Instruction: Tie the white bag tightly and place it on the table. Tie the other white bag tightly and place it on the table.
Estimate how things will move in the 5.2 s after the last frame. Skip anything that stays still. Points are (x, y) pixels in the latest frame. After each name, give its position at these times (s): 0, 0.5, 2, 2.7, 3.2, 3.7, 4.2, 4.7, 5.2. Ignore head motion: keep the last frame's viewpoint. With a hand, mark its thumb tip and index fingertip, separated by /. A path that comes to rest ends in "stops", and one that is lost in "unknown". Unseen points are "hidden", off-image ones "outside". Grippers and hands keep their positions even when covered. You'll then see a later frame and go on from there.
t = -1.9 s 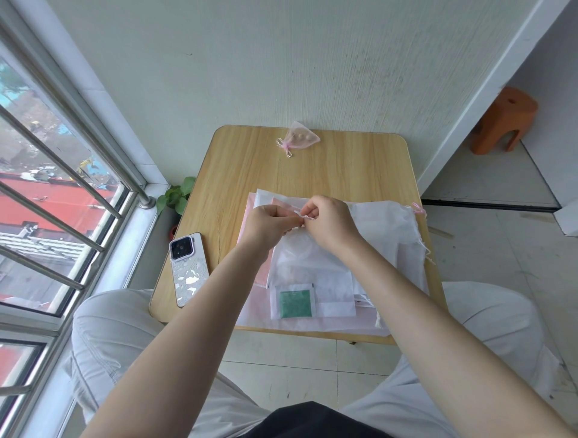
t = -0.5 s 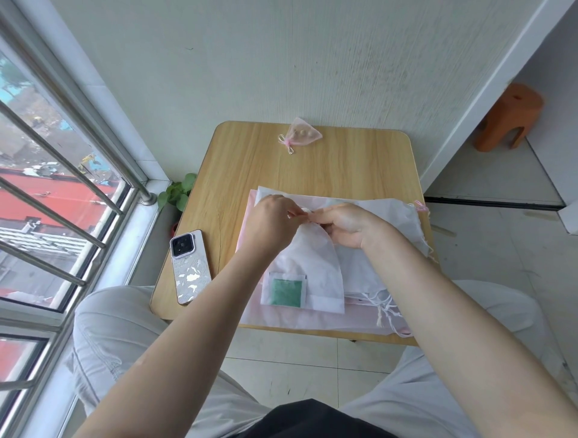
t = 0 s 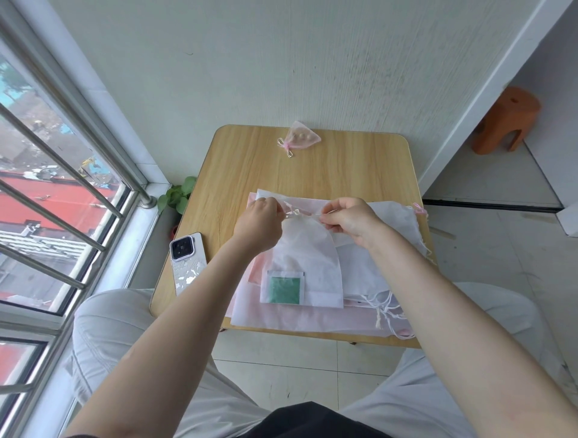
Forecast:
white drawstring bag with green packet: (303, 264) (306, 257) (306, 138) stops
white drawstring bag with green packet: hidden hidden (343, 223) (307, 198) (307, 185) (298, 243) (297, 243) (297, 253) (299, 255)
left hand: (276, 209)/(274, 218) (309, 215)/(304, 202) (344, 247)/(338, 218) (290, 204)/(288, 187) (285, 175)/(283, 169) (260, 195)/(266, 206) (248, 190)/(256, 201) (248, 188)/(247, 200) (256, 187)/(257, 209)
right hand: (319, 222)/(322, 215) (317, 202)/(321, 192) (337, 223)/(345, 227) (338, 189)/(329, 189) (317, 166)/(324, 170) (323, 208)/(324, 214) (333, 178)/(340, 188) (331, 194)/(340, 196) (332, 184)/(342, 192)

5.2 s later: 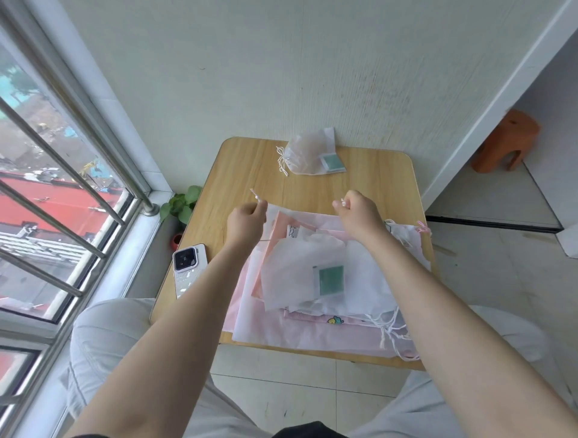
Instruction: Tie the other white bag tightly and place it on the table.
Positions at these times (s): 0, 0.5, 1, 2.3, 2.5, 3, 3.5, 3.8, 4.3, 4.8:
white drawstring bag with green packet: (303, 271) (303, 263) (304, 274) (297, 279) (300, 282) (298, 281) (297, 278) stops
left hand: (262, 201)/(262, 223) (271, 214)/(268, 228) (305, 230)/(299, 232) (306, 223)/(304, 216) (313, 229)/(320, 230) (302, 214)/(308, 227) (305, 227)/(307, 222) (305, 230)/(310, 220) (304, 223)/(304, 220) (301, 225)/(300, 222)
right hand: (337, 200)/(348, 209) (322, 218)/(331, 229) (302, 235)/(312, 243) (316, 192)/(315, 200) (306, 193)/(302, 198) (318, 210)/(318, 225) (301, 233)/(308, 237) (314, 216)/(308, 216) (305, 233)/(302, 233) (329, 196)/(341, 209)

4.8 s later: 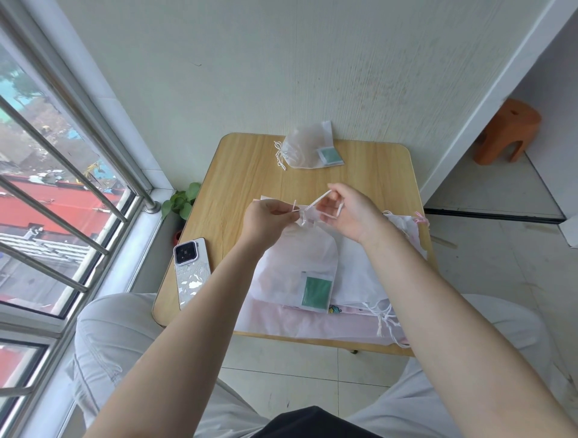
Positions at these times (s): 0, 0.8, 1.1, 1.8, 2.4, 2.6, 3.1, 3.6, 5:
white drawstring bag with green packet: (296, 266) (298, 266) (296, 274) (296, 278) (296, 284) (297, 285) (297, 282) (304, 278) (296, 272)
left hand: (298, 216)/(297, 213) (281, 214)/(281, 222) (256, 205)/(265, 210) (293, 236)/(283, 233) (301, 230)/(299, 238) (299, 229)/(305, 235) (309, 232)/(297, 243) (291, 220)/(300, 229) (299, 227)/(299, 220)
right hand: (325, 188)/(337, 199) (303, 219)/(312, 217) (304, 239)/(308, 239) (304, 244)/(308, 243) (304, 241)/(314, 245) (300, 237)/(318, 244) (303, 202)/(306, 213) (295, 222)/(296, 219) (302, 218)/(302, 216)

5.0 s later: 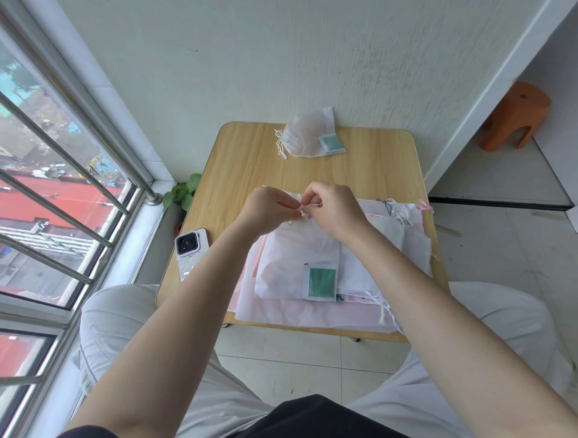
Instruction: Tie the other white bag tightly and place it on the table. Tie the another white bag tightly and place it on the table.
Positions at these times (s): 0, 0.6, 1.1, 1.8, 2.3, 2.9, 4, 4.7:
white drawstring bag with green packet: (298, 261) (293, 261) (297, 252) (295, 245) (311, 211) (290, 137) (297, 141) (297, 141)
white drawstring bag with pink packet: (352, 264) (352, 264) (352, 264) (352, 264) (352, 264) (352, 264) (347, 258) (304, 257)
left hand: (301, 216)/(301, 209) (299, 212)/(296, 212) (298, 208)/(298, 207) (279, 203)/(275, 208) (314, 184)/(307, 170) (283, 145)/(275, 148) (331, 229)/(321, 220) (288, 211)/(285, 224)
right hand: (304, 207)/(304, 205) (304, 208)/(300, 211) (308, 205)/(303, 211) (326, 202)/(328, 204) (318, 152)/(317, 151) (309, 155)/(302, 138) (371, 208)/(357, 210) (316, 214)/(317, 221)

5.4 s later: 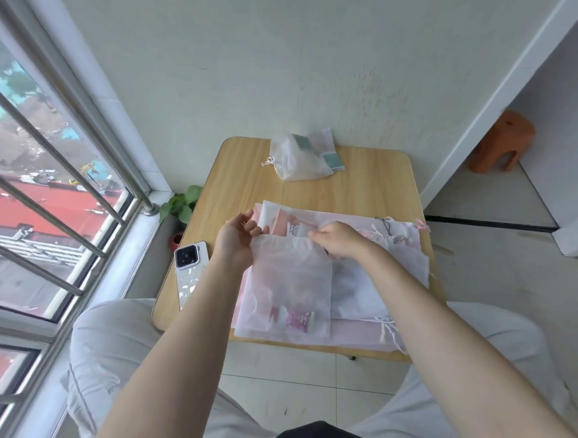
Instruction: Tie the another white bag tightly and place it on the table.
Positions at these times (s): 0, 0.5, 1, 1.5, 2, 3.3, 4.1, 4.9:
white drawstring bag with pink packet: (289, 288) (293, 282) (300, 287) (306, 288) (307, 292) (311, 291) (306, 288) (304, 284)
left hand: (249, 217)/(252, 217) (233, 217)/(240, 220) (243, 220)/(249, 221) (249, 213)/(257, 224) (275, 229)/(271, 247) (313, 228)/(311, 245) (302, 239)/(304, 232) (301, 229)/(302, 229)
right hand: (311, 231)/(324, 246) (329, 216)/(334, 227) (349, 203)/(350, 210) (345, 206)/(351, 220) (318, 233)/(324, 248) (301, 206)/(301, 219) (308, 227)/(306, 234) (306, 231)/(300, 235)

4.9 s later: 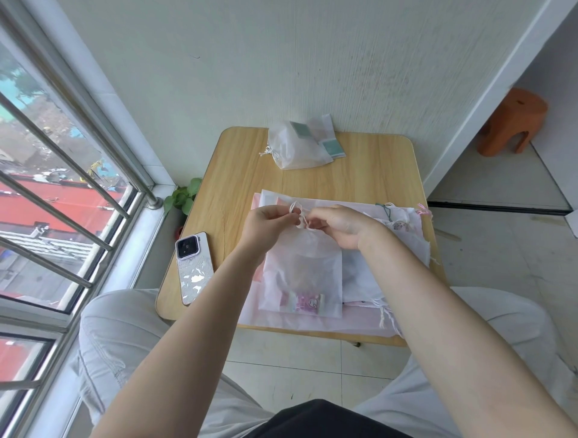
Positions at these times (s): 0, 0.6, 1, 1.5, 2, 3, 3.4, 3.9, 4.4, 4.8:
left hand: (297, 217)/(299, 216) (298, 213)/(299, 213) (300, 215)/(301, 216) (287, 211)/(288, 221) (272, 217)/(280, 221) (296, 215)/(301, 225) (291, 209)/(284, 246) (294, 218)/(302, 224) (304, 223)/(303, 234) (295, 218)/(302, 229)
right hand: (304, 219)/(298, 223) (309, 210)/(310, 217) (321, 189)/(331, 199) (324, 187)/(335, 197) (304, 230)/(316, 236) (302, 232)/(305, 234) (303, 232)/(307, 233) (305, 235)/(312, 239) (303, 208)/(311, 221) (303, 220)/(297, 216)

